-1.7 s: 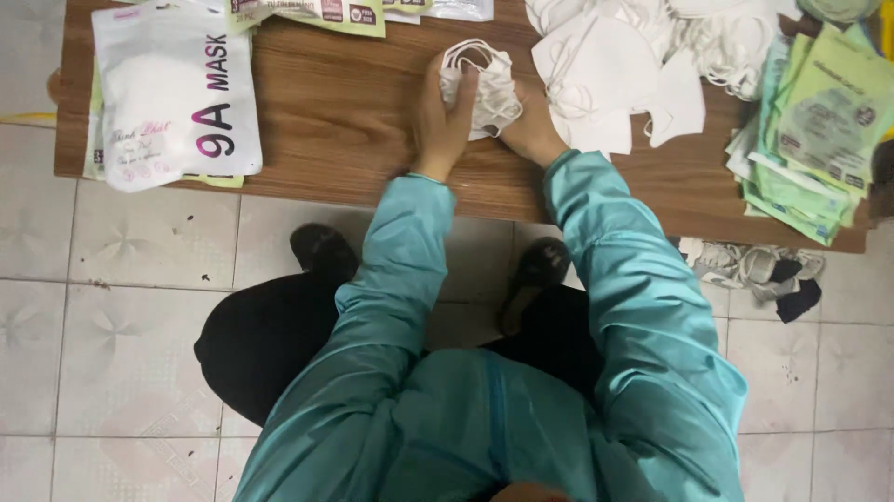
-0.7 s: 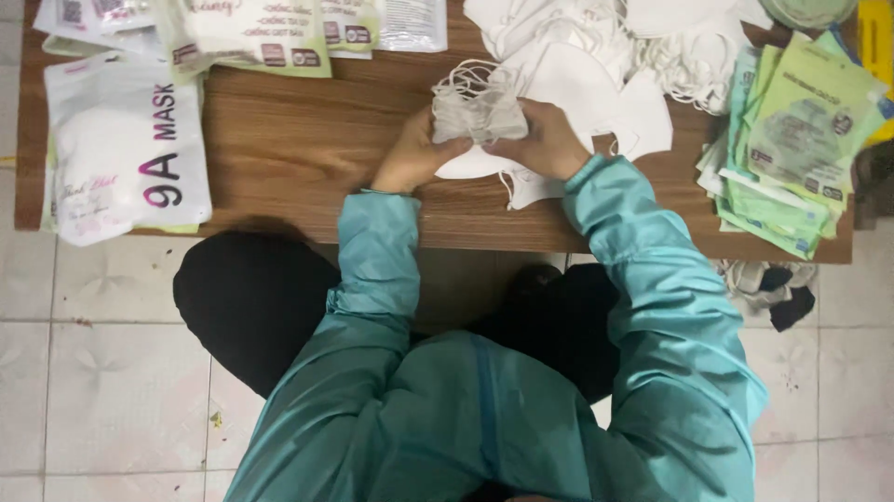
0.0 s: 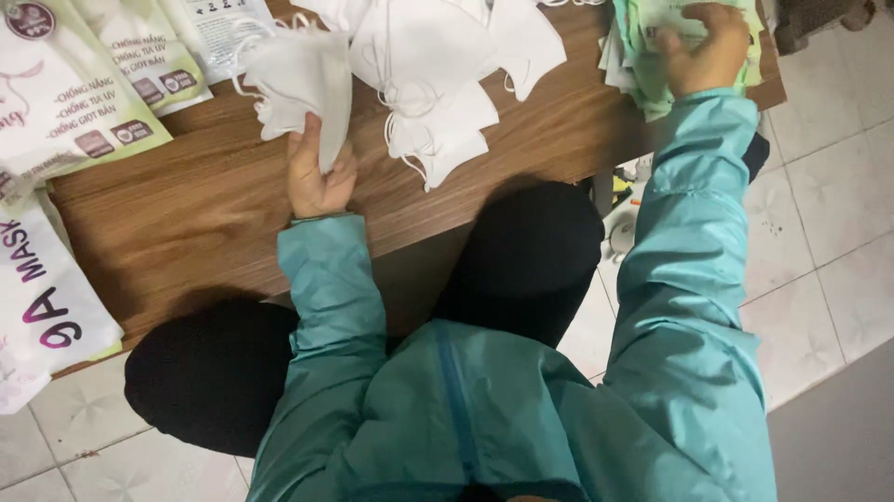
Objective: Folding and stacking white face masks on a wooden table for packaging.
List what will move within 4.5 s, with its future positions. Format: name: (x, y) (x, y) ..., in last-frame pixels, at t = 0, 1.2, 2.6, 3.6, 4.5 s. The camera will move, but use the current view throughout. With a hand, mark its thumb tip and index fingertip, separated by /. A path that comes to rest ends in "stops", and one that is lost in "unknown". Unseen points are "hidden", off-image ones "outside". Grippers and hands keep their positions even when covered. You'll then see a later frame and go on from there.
bundle of white face masks: (300, 81) (137, 237) (342, 44) (350, 60) (337, 214)
light green mask pouch with clear window: (694, 28) (282, 186) (258, 168) (183, 219) (236, 185)
left hand: (311, 113)/(318, 119) (172, 227)/(194, 217) (340, 213)/(315, 154) (264, 181)/(223, 139) (305, 158)/(303, 165)
right hand: (661, 29)/(683, 9) (244, 104)/(252, 96) (340, 47)/(345, 32) (341, 60)/(350, 34) (344, 211)/(329, 197)

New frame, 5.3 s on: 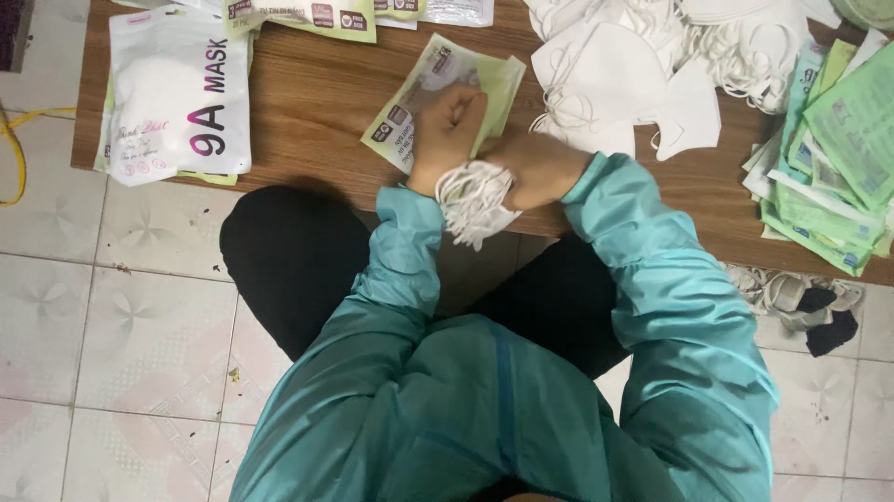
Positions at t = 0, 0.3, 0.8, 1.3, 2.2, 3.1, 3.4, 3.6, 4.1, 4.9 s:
bundle of white face masks: (476, 199) (493, 187) (508, 107) (468, 114) (509, 141) hidden hidden hidden hidden hidden
light green mask pouch with clear window: (440, 106) (459, 100) (409, 111) (438, 111) (535, 132) hidden hidden hidden hidden hidden
stack of folded white face masks: hidden hidden hidden hidden hidden hidden hidden hidden (588, 84) (521, 121)
left hand: (479, 97)/(486, 108) (422, 76)/(430, 69) (456, 90)/(467, 91) (501, 108)/(504, 101) (494, 119)/(493, 103) (473, 88)/(483, 83) (488, 94)/(497, 92) (476, 97)/(482, 91) (466, 93)/(472, 91) (480, 94)/(473, 66)
right hand: (492, 195)/(480, 182) (505, 188)/(477, 168) (514, 122)/(504, 107) (494, 124)/(516, 102) (584, 59)/(596, 52) unknown

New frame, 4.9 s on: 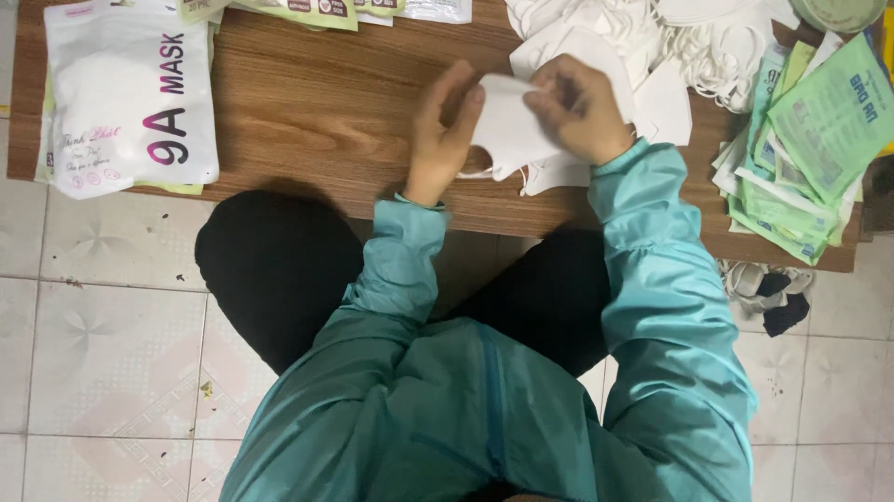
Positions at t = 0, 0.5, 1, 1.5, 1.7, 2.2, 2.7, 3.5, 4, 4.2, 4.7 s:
stack of folded white face masks: (514, 123) (497, 120) (501, 122) (459, 92) (495, 126) (512, 145) (475, 103) (479, 105) (478, 107) (479, 106) (459, 94)
white face mask: hidden (571, 69) (571, 69) (552, 84) (523, 133) (522, 146) hidden hidden hidden hidden hidden
white face mask: hidden hidden hidden hidden hidden hidden (560, 137) (560, 137) (560, 137) (551, 139) (549, 109)
left hand: (477, 97)/(468, 67) (466, 93)/(471, 75) (459, 89)/(472, 77) (445, 87)/(450, 68) (471, 96)/(481, 82) (494, 107)/(503, 96) (440, 81)/(446, 69) (439, 84)/(446, 73) (440, 85)/(447, 74) (441, 85)/(448, 73) (432, 84)/(436, 67)
right hand: (527, 95)/(535, 89) (570, 82)/(587, 47) (580, 85)/(614, 27) (576, 61)/(580, 57) (524, 105)/(529, 102) (511, 111)/(520, 107) (587, 91)/(580, 84) (567, 135)/(604, 120) (556, 147)/(578, 133) (554, 144)/(569, 136) (555, 112)/(570, 82)

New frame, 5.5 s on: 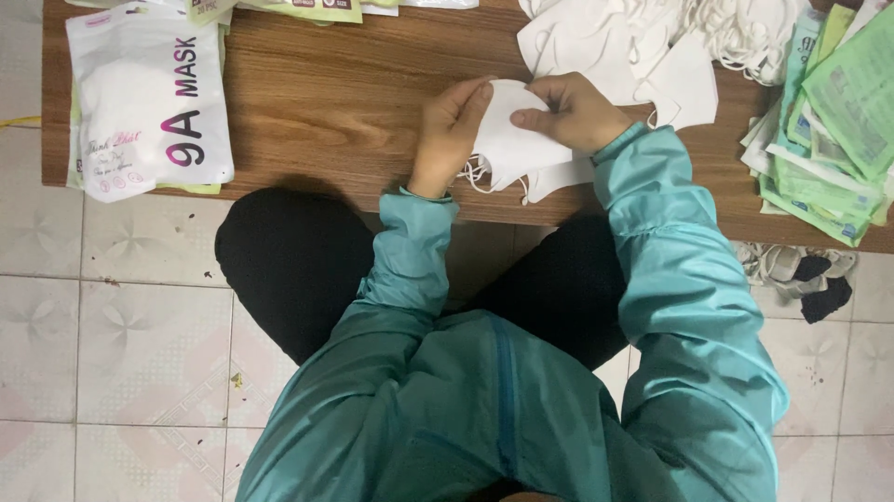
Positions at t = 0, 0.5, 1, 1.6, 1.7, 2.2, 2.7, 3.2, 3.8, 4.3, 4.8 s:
stack of folded white face masks: (510, 131) (491, 105) (488, 102) (463, 83) (465, 84) (508, 115) (483, 87) (456, 75) (482, 102) (529, 134) (529, 129)
white face mask: hidden (554, 141) (552, 138) (559, 53) (551, 65) (512, 115) hidden hidden hidden hidden hidden
white face mask: hidden hidden hidden (502, 145) (502, 145) (502, 145) (502, 145) (491, 135) (445, 148) (647, 174) hidden
left hand: (487, 91)/(495, 80) (456, 79)/(462, 64) (452, 78)/(458, 63) (437, 76)/(434, 54) (439, 75)/(438, 54) (470, 83)/(478, 67) (442, 75)/(441, 54) (418, 73)/(412, 46) (458, 82)/(457, 51) (515, 105)/(513, 72) (510, 114)/(515, 101)
right hand: (513, 118)/(520, 118) (548, 106)/(594, 98) (571, 116)/(586, 104) (598, 30)/(608, 30) (586, 36)/(597, 37) (524, 83)/(534, 82) (528, 108)/(573, 98) (544, 103)/(550, 87) (540, 92)/(551, 87) (532, 90)/(544, 84) unknown

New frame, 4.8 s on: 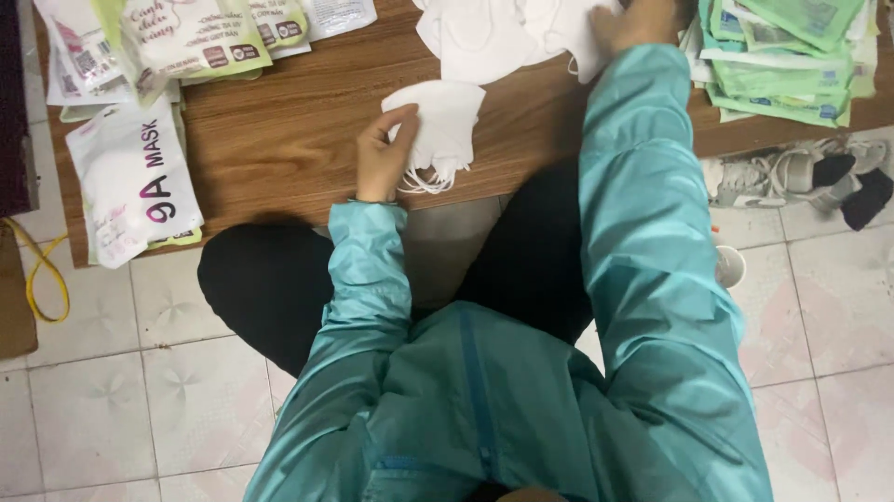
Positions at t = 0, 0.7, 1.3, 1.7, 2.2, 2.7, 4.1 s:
stack of folded white face masks: (437, 125) (426, 134) (406, 140) (420, 109) (413, 52) (408, 59) (374, 37)
white face mask: (592, 39) (574, 38) (469, 84) (426, 110) hidden hidden hidden
left hand: (415, 118)/(415, 105) (402, 134)/(400, 119) (382, 115)/(402, 117) (389, 94)/(401, 94) (389, 35)/(396, 38) (383, 43)/(387, 56) (356, 12)/(359, 28)

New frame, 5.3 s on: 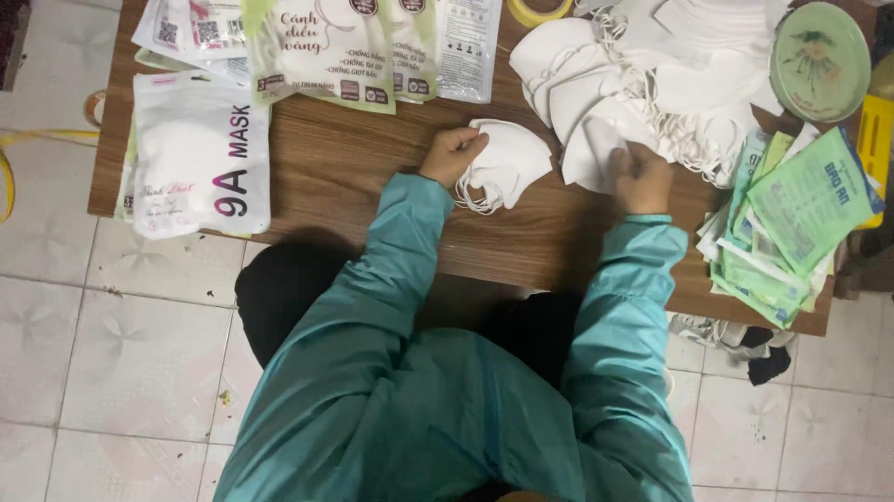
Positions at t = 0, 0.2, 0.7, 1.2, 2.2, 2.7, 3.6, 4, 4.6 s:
stack of folded white face masks: (507, 162) (509, 160) (504, 152) (514, 157) (512, 151) (512, 144) (507, 140) (519, 177) (511, 154)
white face mask: (601, 146) (618, 130) (545, 165) (526, 167) hidden hidden hidden hidden hidden
white face mask: hidden hidden hidden hidden (587, 142) (585, 120) (540, 177) (524, 185) hidden
left hand: (488, 137)/(490, 139) (491, 135)/(492, 139) (496, 131)/(501, 140) (502, 136)/(508, 140) (492, 127)/(497, 132) (496, 124)/(494, 142) (501, 130)/(506, 133) (518, 147)/(522, 156) (495, 127)/(500, 133)
right hand: (615, 149)/(618, 140) (656, 134)/(659, 123) (565, 149)/(562, 150) (546, 151)/(545, 154) (582, 144)/(617, 94) (564, 135)/(572, 133) (547, 156)/(560, 147) (521, 160)/(532, 152) (584, 162)/(613, 100)

